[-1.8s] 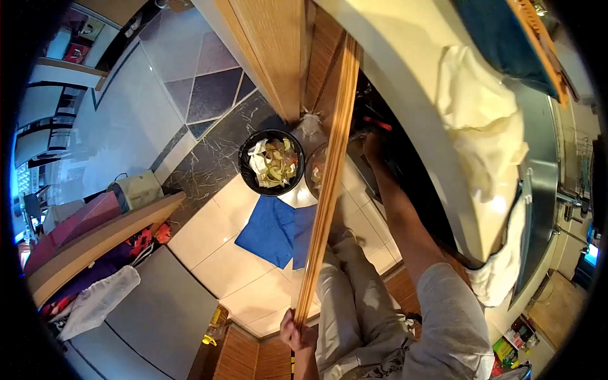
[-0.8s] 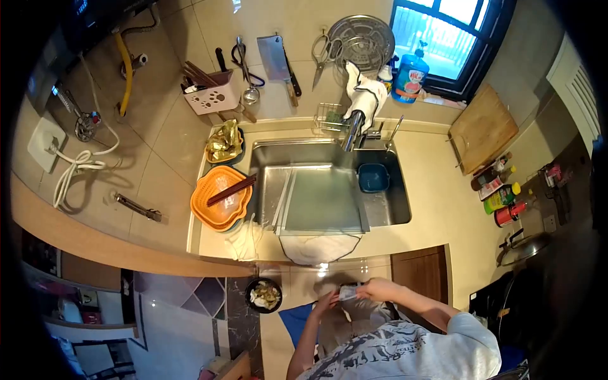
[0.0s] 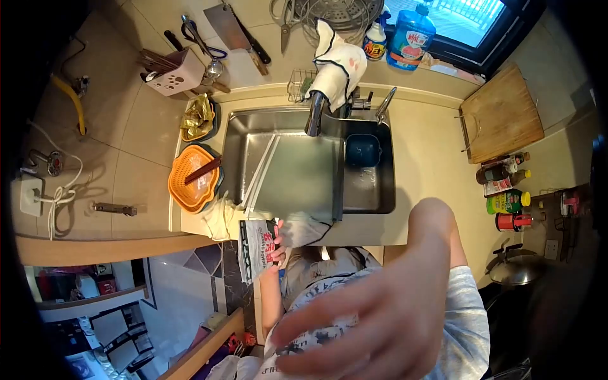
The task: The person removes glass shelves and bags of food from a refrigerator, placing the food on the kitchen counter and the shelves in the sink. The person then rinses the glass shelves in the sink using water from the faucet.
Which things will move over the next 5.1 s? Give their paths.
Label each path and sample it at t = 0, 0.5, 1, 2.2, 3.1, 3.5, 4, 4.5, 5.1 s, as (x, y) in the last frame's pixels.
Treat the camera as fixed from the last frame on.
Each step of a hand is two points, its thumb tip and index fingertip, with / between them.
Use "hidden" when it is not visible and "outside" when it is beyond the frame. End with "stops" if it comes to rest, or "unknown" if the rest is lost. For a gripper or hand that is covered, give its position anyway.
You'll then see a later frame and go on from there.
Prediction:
printed packet of cleaning powder: (257, 248) (236, 223) (223, 236) (201, 270) (210, 246) (217, 229) (229, 249) (243, 252) (318, 223)
bundle of dark brown chopsticks: (202, 170) (202, 170) (202, 170) (162, 130) (155, 62) stops
left hand: (262, 231)/(281, 223) (240, 218)/(258, 206) (233, 240)/(245, 228) (216, 270)/(218, 258) (221, 252)/(226, 242) (222, 236)/(226, 223) (233, 259)/(239, 245) (242, 257)/(252, 243) (307, 215)/(319, 217)
right hand: (355, 375)/(326, 375) (244, 312)/(225, 296) (138, 292)/(145, 285) (160, 122)/(160, 127) (237, 149)/(237, 147) (367, 114)/(378, 107) (365, 96)/(369, 98) (367, 99)/(371, 97) (341, 210)/(322, 194)

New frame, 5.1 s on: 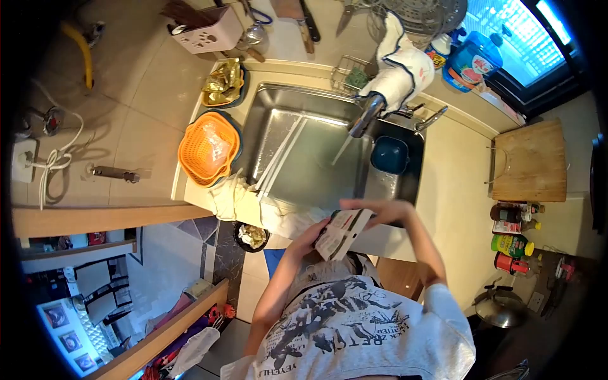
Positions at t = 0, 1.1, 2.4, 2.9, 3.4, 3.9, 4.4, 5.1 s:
printed packet of cleaning powder: (342, 234) (469, 180) stops
white cloth with dark trim: (295, 219) (295, 219) (295, 219) (295, 219) (308, 225) (293, 231) (263, 222) (385, 246)
chrome pull-out faucet spray head: (364, 119) (309, 169) (315, 170) (321, 167) (324, 174) (324, 169) (313, 161) (322, 172)
left hand: (326, 216)/(338, 219) (315, 168)/(308, 163) (323, 172)/(316, 167) (327, 170)/(321, 164) (331, 178)/(326, 170) (332, 172)/(327, 166) (319, 166)/(315, 160) (329, 175)/(325, 170)
right hand: (366, 223)/(350, 201) (464, 189)/(463, 187) (459, 192)/(460, 191) (362, 233)/(360, 225) (304, 236)/(302, 225) (307, 242)/(309, 229) (268, 226)/(268, 208) (384, 259)/(391, 241)

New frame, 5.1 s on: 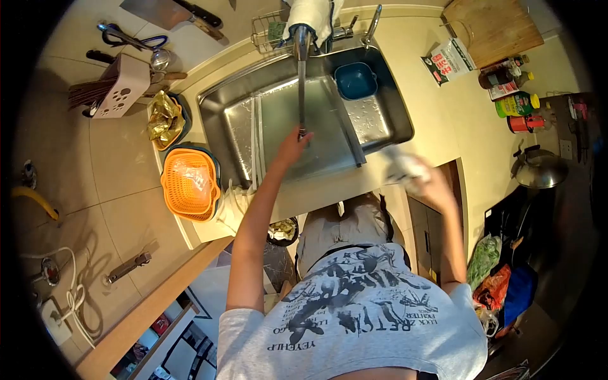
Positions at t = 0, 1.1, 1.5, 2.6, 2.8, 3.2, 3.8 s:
white cloth with dark trim: (403, 167) (486, 148) stops
chrome pull-out faucet spray head: (302, 135) (311, 139) (316, 137) (275, 142) (263, 151) (264, 157) (347, 135)
left hand: (311, 134)/(304, 131) (321, 137)/(309, 138) (325, 133)/(315, 135) (261, 175)/(252, 171) (257, 198)/(253, 194) (273, 192)/(263, 185) (326, 172)/(317, 154)
right hand: (410, 181)/(406, 160) (349, 22)/(352, 23) (348, 21)/(353, 22) (270, 134)/(270, 136) (259, 135)/(258, 139) (259, 137)/(259, 141) (338, 119)/(339, 123)

